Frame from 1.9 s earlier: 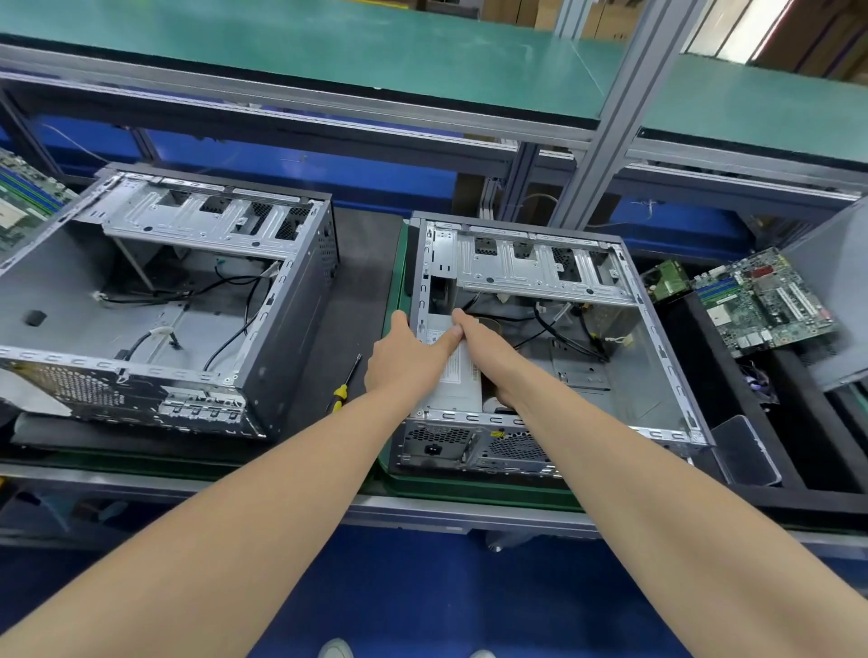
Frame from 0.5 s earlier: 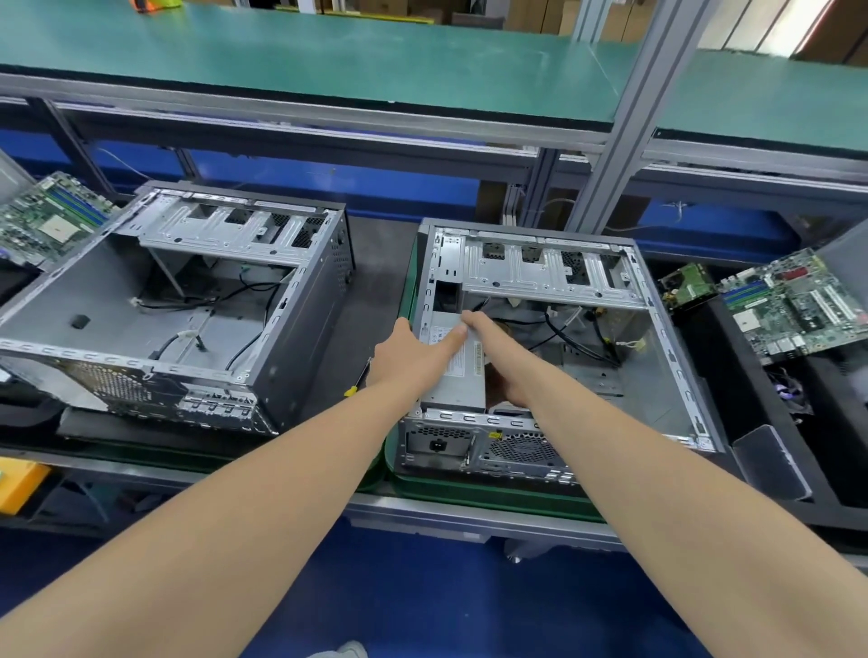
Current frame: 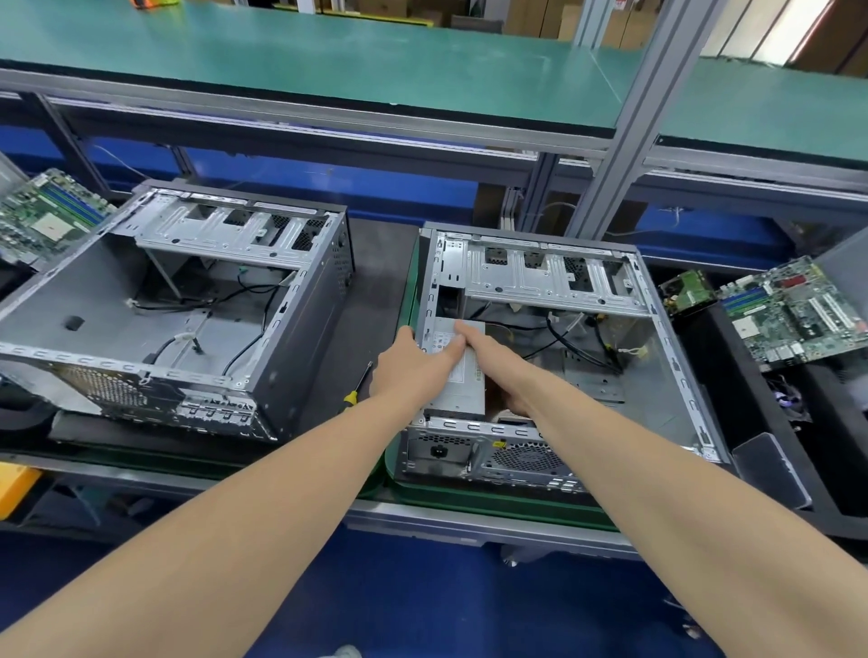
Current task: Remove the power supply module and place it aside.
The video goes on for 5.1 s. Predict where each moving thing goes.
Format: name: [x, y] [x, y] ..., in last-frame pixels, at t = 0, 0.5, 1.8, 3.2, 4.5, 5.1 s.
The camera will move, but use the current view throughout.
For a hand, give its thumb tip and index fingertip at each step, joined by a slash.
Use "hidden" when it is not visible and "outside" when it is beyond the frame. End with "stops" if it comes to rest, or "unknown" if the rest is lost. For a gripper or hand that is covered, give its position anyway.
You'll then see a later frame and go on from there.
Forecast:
grey power supply module with cables: [460, 377] [460, 373] [458, 360] [465, 364] [514, 359] [511, 359]
left hand: [462, 333]/[415, 332] [467, 325]/[417, 333] [455, 331]/[406, 325] [462, 330]/[427, 284] [466, 329]/[464, 297] [439, 357]/[470, 316]
right hand: [453, 319]/[458, 347] [456, 315]/[452, 338] [484, 401]/[472, 304] [479, 426]/[463, 316] [546, 425]/[519, 319] [476, 366]/[534, 312]

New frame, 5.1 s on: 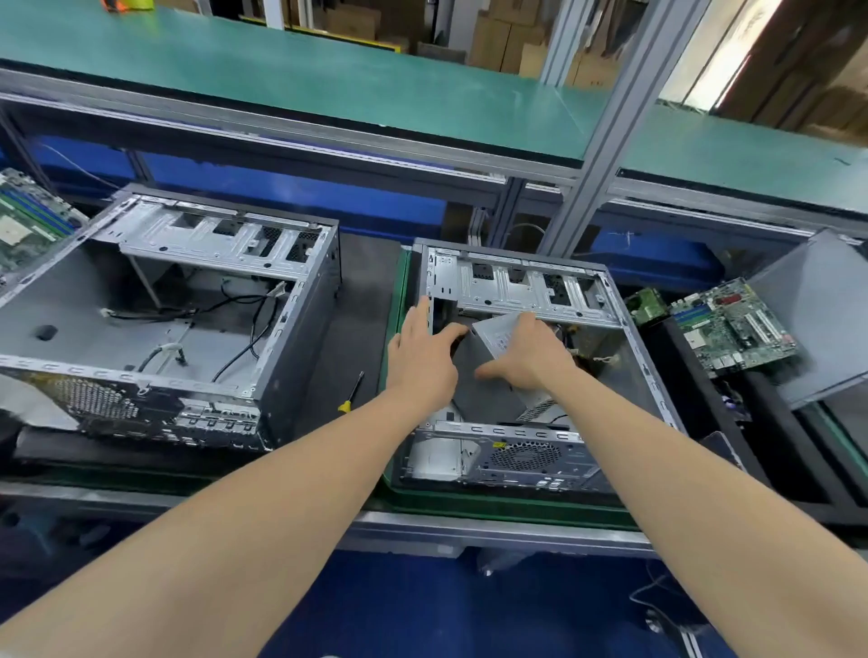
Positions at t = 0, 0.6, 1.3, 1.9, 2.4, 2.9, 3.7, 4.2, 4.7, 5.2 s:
grey power supply module with cables: [502, 366] [542, 376] [549, 383] [543, 382] [544, 384] [544, 386] [632, 320] [766, 309] [800, 339] [766, 367]
left hand: [437, 365]/[466, 326] [435, 364]/[448, 336] [465, 382]/[478, 380] [488, 347]/[485, 351] [491, 393]/[481, 373] [520, 337]/[538, 340] [668, 229]/[675, 240] [856, 224]/outside [865, 290]/[855, 290] [786, 329]/[789, 320]
right hand: [471, 373]/[521, 323] [554, 404]/[527, 318] [572, 409]/[532, 332] [560, 403]/[519, 335] [564, 408]/[519, 338] [528, 415]/[516, 336] [613, 332]/[646, 247] [749, 285]/[785, 251] [776, 310]/[824, 294] [753, 333]/[766, 324]

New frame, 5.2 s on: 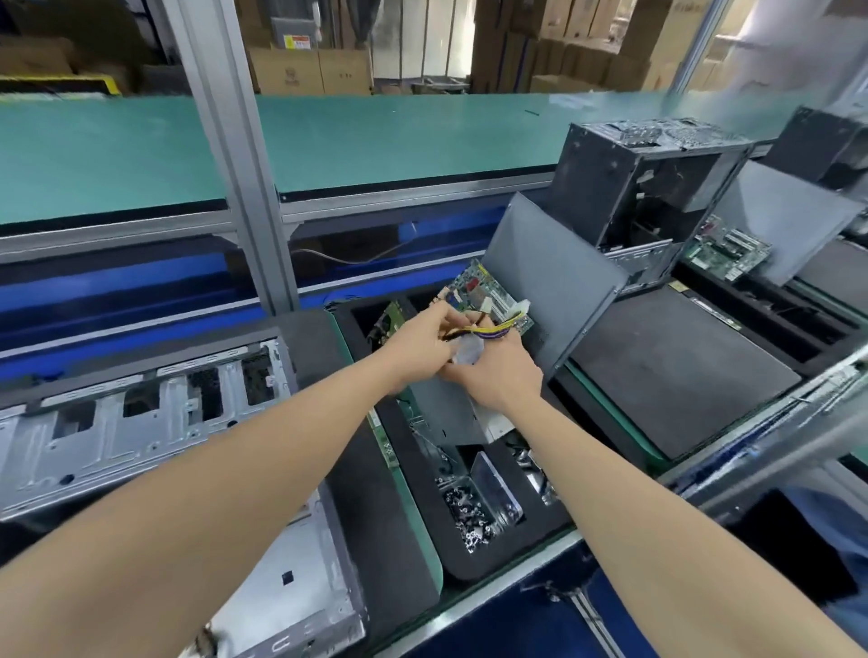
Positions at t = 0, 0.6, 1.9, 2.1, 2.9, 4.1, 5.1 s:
grey power supply module with cables: [465, 389] [486, 384] [555, 359] [557, 359] [477, 367] [465, 371] [469, 373]
left hand: [464, 343]/[465, 330] [437, 346]/[457, 334] [468, 354]/[482, 352] [489, 370]/[497, 369] [412, 389]/[424, 384] [406, 416]/[413, 412] [414, 421]/[419, 419]
right hand: [439, 357]/[461, 332] [462, 356]/[477, 332] [526, 306]/[541, 309] [526, 310]/[543, 315] [439, 322]/[448, 315] [426, 328]/[435, 323] [427, 328]/[435, 323]

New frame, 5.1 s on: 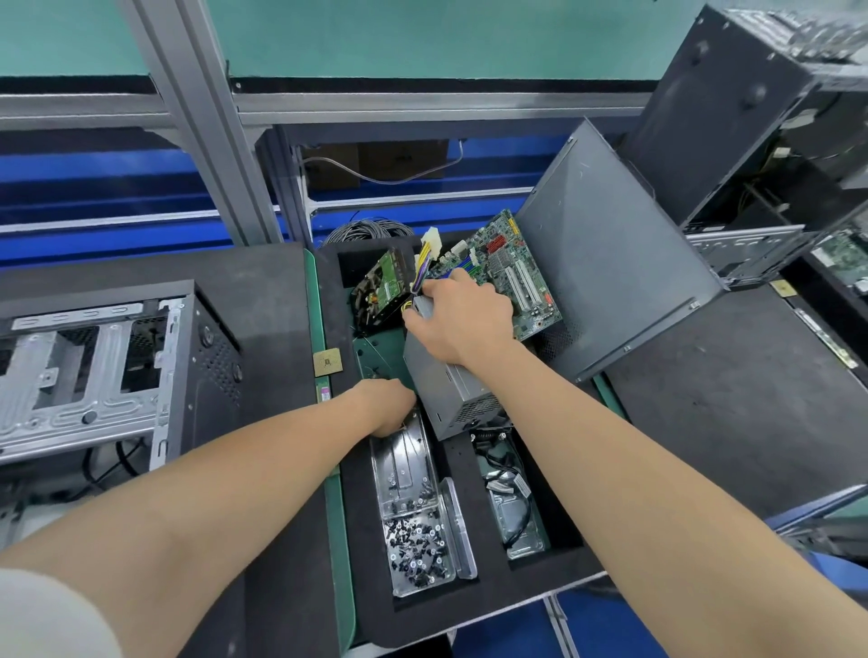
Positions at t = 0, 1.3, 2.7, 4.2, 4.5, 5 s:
grey power supply module with cables: [453, 376] [452, 376] [423, 356] [396, 388] stops
clear plastic parts tray: [404, 468] [410, 510] stops
left hand: [381, 412]/[391, 408] [358, 369]/[380, 370] [364, 339]/[366, 351] [359, 372]/[357, 356] [357, 377]/[359, 358] [347, 362]/[356, 346]
right hand: [407, 308]/[424, 299] [407, 309]/[424, 295] [379, 292]/[402, 294] [359, 336]/[381, 323] [359, 338]/[379, 331] [355, 331]/[383, 324]

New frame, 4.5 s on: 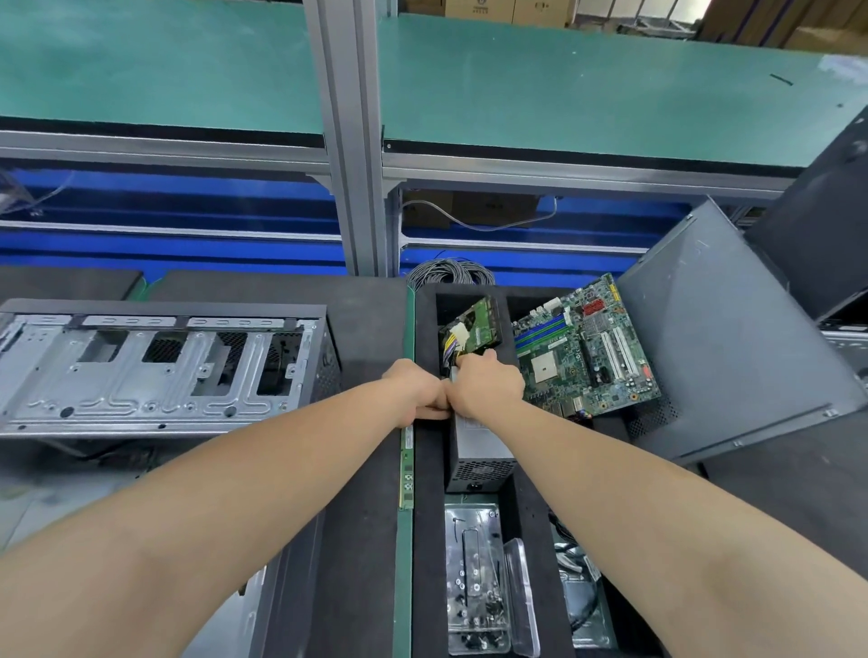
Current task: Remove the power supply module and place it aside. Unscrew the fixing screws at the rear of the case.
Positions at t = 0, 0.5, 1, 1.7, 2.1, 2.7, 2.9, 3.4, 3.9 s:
left hand: [443, 417]/[446, 399] [436, 401]/[445, 387] [437, 376]/[448, 371] [426, 351]/[426, 349] [351, 327]/[379, 307] [42, 484]/[59, 494] outside/[10, 542] outside outside
right hand: [448, 379]/[465, 375] [446, 372]/[470, 368] [469, 356]/[474, 360] [455, 335]/[452, 334] [374, 308]/[375, 301] [67, 455]/[35, 444] [13, 523]/outside outside outside

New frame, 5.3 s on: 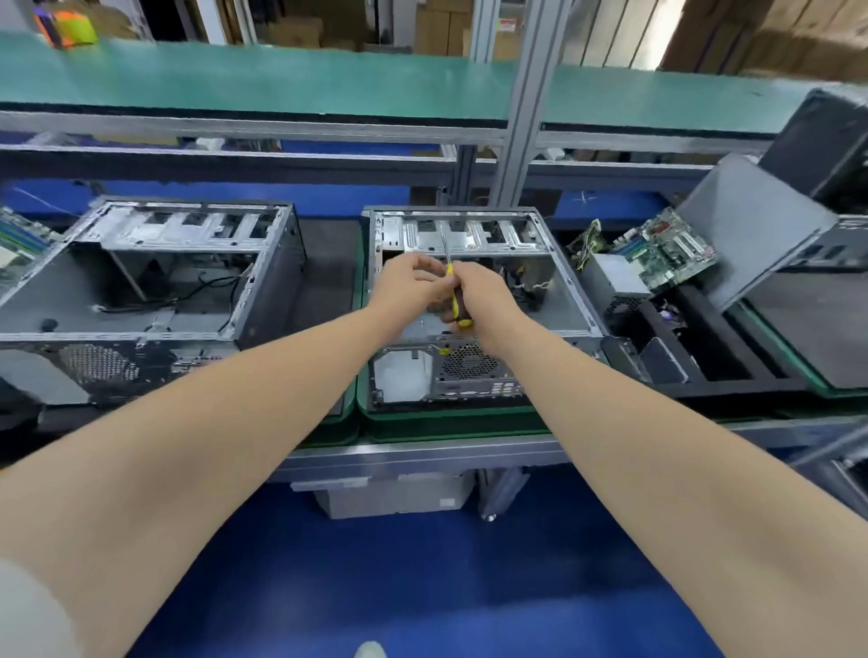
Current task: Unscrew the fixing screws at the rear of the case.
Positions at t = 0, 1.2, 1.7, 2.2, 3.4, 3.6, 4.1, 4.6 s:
yellow and black screwdriver: [456, 297] [522, 400] [523, 399] [524, 402] [523, 412] [524, 401] [521, 387] [519, 377]
left hand: [456, 279]/[442, 274] [504, 348]/[505, 326] [504, 345]/[505, 324] [503, 346]/[506, 323] [507, 337]/[511, 328] [506, 335]/[509, 327] [502, 350]/[508, 324] [509, 343]/[505, 324]
right hand: [457, 275]/[441, 282] [524, 374]/[500, 367] [525, 374]/[501, 365] [514, 375]/[495, 371] [516, 362]/[508, 385] [509, 368]/[493, 373] [510, 367]/[504, 369] [521, 368]/[510, 390]

